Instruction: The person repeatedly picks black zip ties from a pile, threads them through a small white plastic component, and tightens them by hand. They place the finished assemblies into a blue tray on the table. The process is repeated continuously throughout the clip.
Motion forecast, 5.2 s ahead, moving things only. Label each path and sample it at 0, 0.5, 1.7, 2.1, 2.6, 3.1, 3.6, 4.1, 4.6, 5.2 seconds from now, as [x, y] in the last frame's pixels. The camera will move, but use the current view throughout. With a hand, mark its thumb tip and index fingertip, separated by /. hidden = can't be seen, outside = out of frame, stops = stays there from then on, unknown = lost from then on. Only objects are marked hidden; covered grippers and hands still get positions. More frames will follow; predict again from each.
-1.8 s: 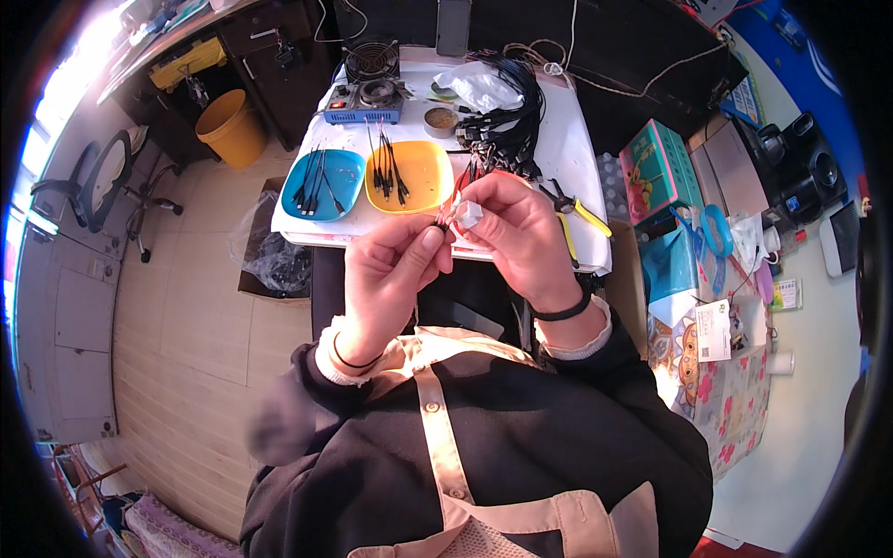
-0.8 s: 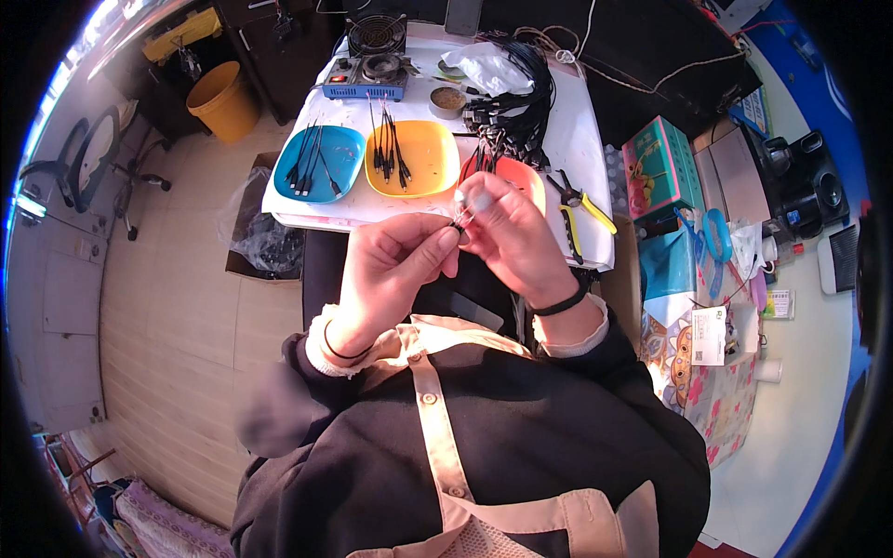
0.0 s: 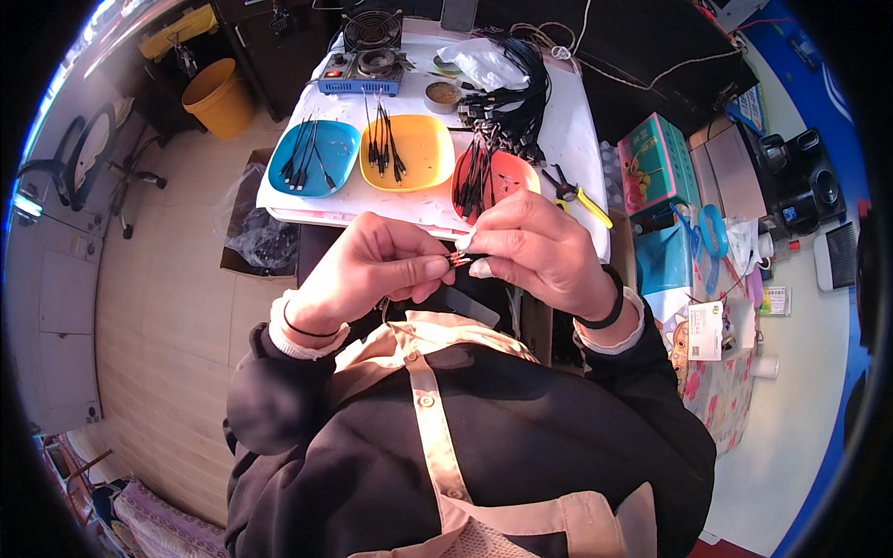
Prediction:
black multi-connector cable assembly: [449, 261] [454, 255] [449, 276] [444, 286] [424, 287] [447, 294] [442, 291] [444, 301] [447, 290] [392, 112]
left hand: [442, 263]/[450, 277] [425, 277]/[444, 245] [433, 282]/[441, 272] [435, 287]/[445, 288] [411, 283]/[420, 286] [432, 296]/[437, 287] [432, 291]/[436, 283] [434, 296]/[452, 293] [440, 290]/[451, 282] [401, 116]/[405, 111]
right hand: [485, 269]/[480, 249] [475, 243]/[461, 254] [468, 278]/[465, 277] [468, 286]/[467, 272] [458, 293]/[455, 267] [458, 284]/[448, 292] [456, 296]/[454, 292] [462, 302]/[465, 285] [463, 290]/[465, 274] [488, 211]/[473, 207]

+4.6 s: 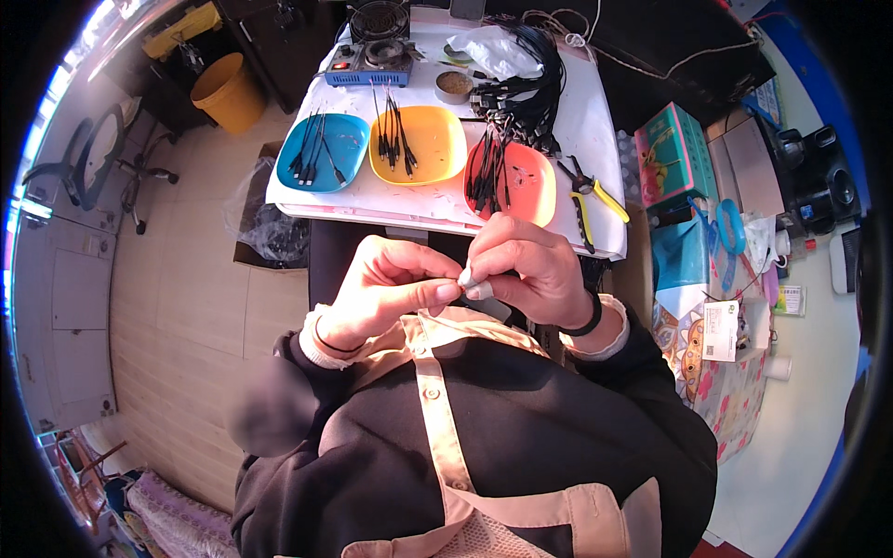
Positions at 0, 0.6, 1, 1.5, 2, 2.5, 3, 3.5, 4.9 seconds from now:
black multi-connector cable assembly: [458, 290] [400, 105] [360, 196] [359, 182] [313, 162] [315, 177] [358, 102] [723, 211] hidden
left hand: [451, 290]/[462, 281] [410, 109]/[414, 104] [448, 87]/[445, 88] [448, 81]/[448, 82] [369, 55]/[367, 54] [364, 55]/[370, 52] [393, 66]/[390, 64] [377, 131]/[385, 99] [306, 115]/[309, 115]
right hand: [474, 291]/[476, 274] [501, 206]/[485, 202] [478, 235]/[468, 226] [478, 239]/[468, 229] [462, 252]/[453, 245] [459, 249]/[449, 242] [462, 209]/[452, 194] [686, 248]/[675, 228] [406, 134]/[418, 140]

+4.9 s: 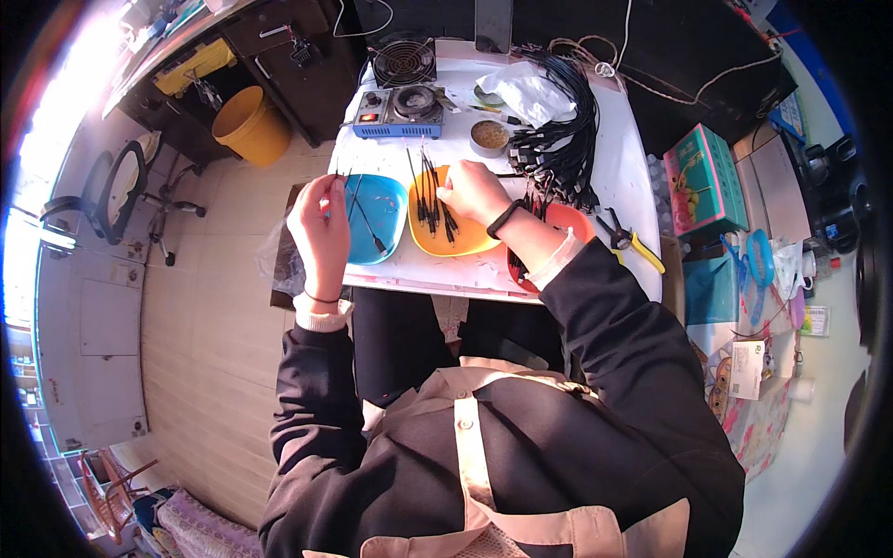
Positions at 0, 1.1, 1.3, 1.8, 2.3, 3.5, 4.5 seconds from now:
short black connector cable: [332, 199] [478, 308] [489, 315] [480, 307] [479, 319] [492, 341] [464, 301]
short black connector cable: [445, 206] [504, 296] [508, 305] [493, 302] [487, 316] [497, 338] [467, 301]
left hand: [339, 181]/[341, 180] [480, 311]/[485, 296] [489, 319]/[493, 298] [482, 316]/[481, 298] [470, 320]/[484, 312] [487, 340]/[505, 330] [466, 272]/[479, 266]
right hand: [441, 188]/[454, 193] [519, 311]/[516, 295] [526, 311]/[519, 293] [512, 300]/[503, 286] [528, 295]/[513, 287] [525, 317]/[510, 309] [553, 217]/[558, 222]

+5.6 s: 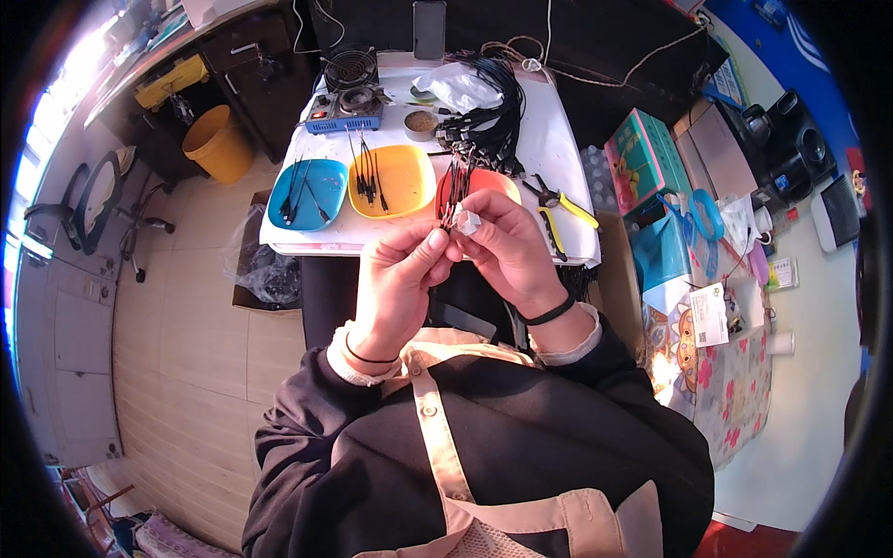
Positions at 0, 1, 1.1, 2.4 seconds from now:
short black connector cable: [440, 246] [405, 260] [404, 260] [355, 251]
short black connector cable: [442, 246] [408, 260] [406, 261] [358, 250]
short black connector cable: [449, 232] [403, 265] [401, 265] [354, 255]
long black USB cable: hidden [522, 140] [524, 139] [385, 185]
left hand: [439, 234]/[453, 231] [418, 226]/[428, 231] [415, 223]/[426, 228] [355, 214]/[373, 211]
right hand: [469, 218]/[460, 209] [522, 133]/[530, 140] [526, 128]/[535, 135] [428, 170]/[415, 162]

